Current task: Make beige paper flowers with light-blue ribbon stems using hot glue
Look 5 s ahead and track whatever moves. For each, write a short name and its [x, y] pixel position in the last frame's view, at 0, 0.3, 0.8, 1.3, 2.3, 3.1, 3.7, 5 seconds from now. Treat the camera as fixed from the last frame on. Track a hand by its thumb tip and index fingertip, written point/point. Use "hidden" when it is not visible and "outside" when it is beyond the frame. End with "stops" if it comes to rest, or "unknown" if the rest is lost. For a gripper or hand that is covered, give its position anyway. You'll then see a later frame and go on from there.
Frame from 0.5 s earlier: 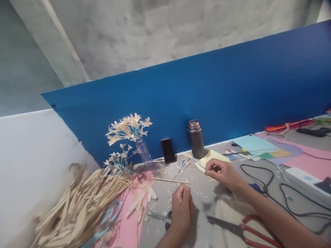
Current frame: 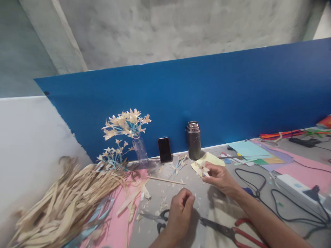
beige paper flower with light-blue stem: [204, 170] [203, 175] [190, 190] [186, 188] [190, 183] [194, 167] [194, 162] [185, 174]
beige paper flower with light-blue stem: [179, 166] [179, 166] [179, 166] [179, 166] [179, 166] [179, 166] [178, 160] [169, 167]
left hand: [192, 195]/[192, 205] [193, 197]/[195, 200] [191, 188]/[191, 193] [188, 186]/[189, 192] [188, 190]/[188, 190] [171, 167]/[173, 172] [174, 165]/[175, 166] [165, 175]/[168, 172]
right hand: [201, 178]/[205, 179] [200, 181]/[203, 181] [197, 193]/[195, 197] [197, 195]/[198, 200] [197, 191]/[200, 194] [198, 179]/[202, 184] [199, 178]/[203, 183] [200, 177]/[200, 180]

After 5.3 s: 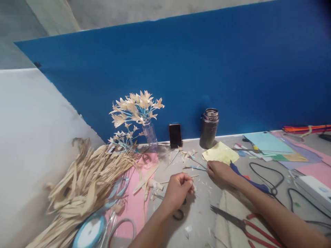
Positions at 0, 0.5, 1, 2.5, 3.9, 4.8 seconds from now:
beige paper flower with light-blue stem: [195, 162] [194, 167] [190, 164] [192, 171] [203, 177] [201, 174]
left hand: [192, 183]/[193, 185] [194, 176]/[192, 181] [194, 174]/[193, 174] [193, 175]/[193, 180] [202, 183]/[202, 188] [199, 182]/[196, 189]
right hand: [210, 171]/[211, 174] [207, 182]/[209, 182] [198, 180]/[206, 185] [198, 187]/[196, 185] [202, 180]/[205, 188] [200, 183]/[201, 187]

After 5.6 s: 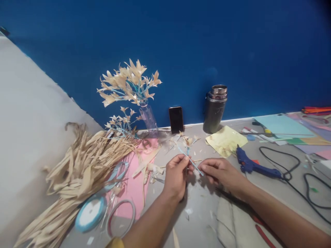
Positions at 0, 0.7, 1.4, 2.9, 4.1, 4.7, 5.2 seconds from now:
beige paper flower with light-blue stem: [188, 149] [185, 151] [196, 152] [199, 153] [200, 151] [197, 151] [206, 154]
beige paper flower with light-blue stem: [183, 151] [172, 145] [189, 151] [193, 152] [195, 152] [196, 155] [199, 151]
left hand: [191, 156]/[189, 161] [175, 150]/[173, 152] [199, 162]/[196, 164] [203, 165]/[200, 165] [205, 167]/[201, 165] [203, 166]/[201, 165] [201, 166]/[203, 166]
right hand: [200, 165]/[201, 174] [210, 152]/[217, 167] [200, 170]/[201, 173] [199, 172]/[203, 171] [199, 168]/[205, 173] [200, 169]/[203, 174] [198, 168]/[206, 170]

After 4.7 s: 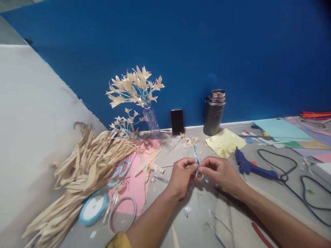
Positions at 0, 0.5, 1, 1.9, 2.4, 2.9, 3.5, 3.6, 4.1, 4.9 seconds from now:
beige paper flower with light-blue stem: [196, 151] [205, 154] [206, 154] [207, 155] [208, 155] [209, 156] [208, 156] [208, 157] [212, 155] [213, 158]
beige paper flower with light-blue stem: [195, 154] [198, 151] [199, 149] [195, 150] [199, 151] [201, 151] [199, 150] [199, 150] [205, 150] [208, 152]
left hand: [202, 165]/[200, 164] [200, 165]/[202, 166] [200, 162]/[201, 170] [203, 163]/[201, 174] [203, 163]/[201, 175] [205, 166]/[203, 177] [204, 169]/[204, 174] [205, 170]/[204, 176] [204, 170]/[211, 176] [204, 171]/[213, 179]
right hand: [199, 168]/[202, 173] [197, 166]/[204, 169] [199, 166]/[205, 166] [201, 161]/[206, 173] [201, 161]/[206, 170] [202, 162]/[206, 170] [202, 163]/[202, 167] [202, 164]/[202, 167] [204, 162]/[207, 168] [205, 165]/[208, 171]

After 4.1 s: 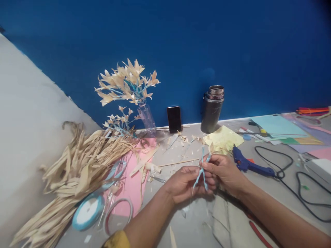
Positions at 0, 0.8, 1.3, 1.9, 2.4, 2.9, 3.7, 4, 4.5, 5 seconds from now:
beige paper flower with light-blue stem: [209, 155] [211, 158] [211, 157] [211, 161] [210, 157] [211, 157] [208, 158] [208, 154] [173, 137] [173, 136]
beige paper flower with light-blue stem: [203, 149] [206, 152] [201, 152] [205, 153] [201, 150] [197, 149] [194, 149] [194, 147] [163, 136] [163, 136]
beige paper flower with light-blue stem: [195, 140] [195, 140] [195, 140] [195, 140] [195, 140] [195, 140] [195, 140] [195, 140] [195, 140] [186, 147]
left hand: [202, 170]/[209, 176] [202, 172]/[211, 179] [202, 171]/[199, 178] [206, 181]/[210, 190] [202, 169]/[206, 175] [203, 167]/[203, 174] [203, 168]/[204, 176] [204, 169]/[205, 172] [175, 148]/[175, 150] [174, 150]/[175, 151]
right hand: [201, 163]/[205, 168] [203, 165]/[206, 171] [202, 164]/[205, 169] [203, 169]/[205, 173] [203, 161]/[205, 166] [204, 160]/[204, 162] [199, 163]/[203, 172] [200, 161]/[204, 169] [197, 144]/[199, 149] [190, 140]/[193, 145]

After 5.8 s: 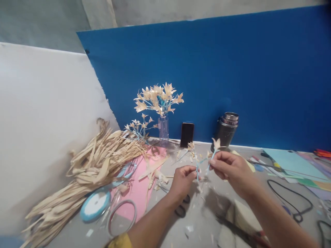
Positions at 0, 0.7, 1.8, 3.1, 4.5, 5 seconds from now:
beige paper flower with light-blue stem: [198, 177] [198, 177] [198, 176] [198, 177] [202, 163] [204, 161]
beige paper flower with light-blue stem: [213, 153] [196, 157] [205, 159] [203, 158] [212, 169] [216, 168]
left hand: [199, 172]/[202, 175] [200, 171]/[205, 178] [196, 170]/[195, 179] [196, 171]/[197, 180] [198, 178]/[202, 181] [203, 175]/[204, 179]
right hand: [209, 161]/[212, 168] [201, 170]/[200, 172] [200, 175]/[203, 181] [199, 178]/[203, 184] [216, 164]/[212, 165] [214, 173]/[212, 177]

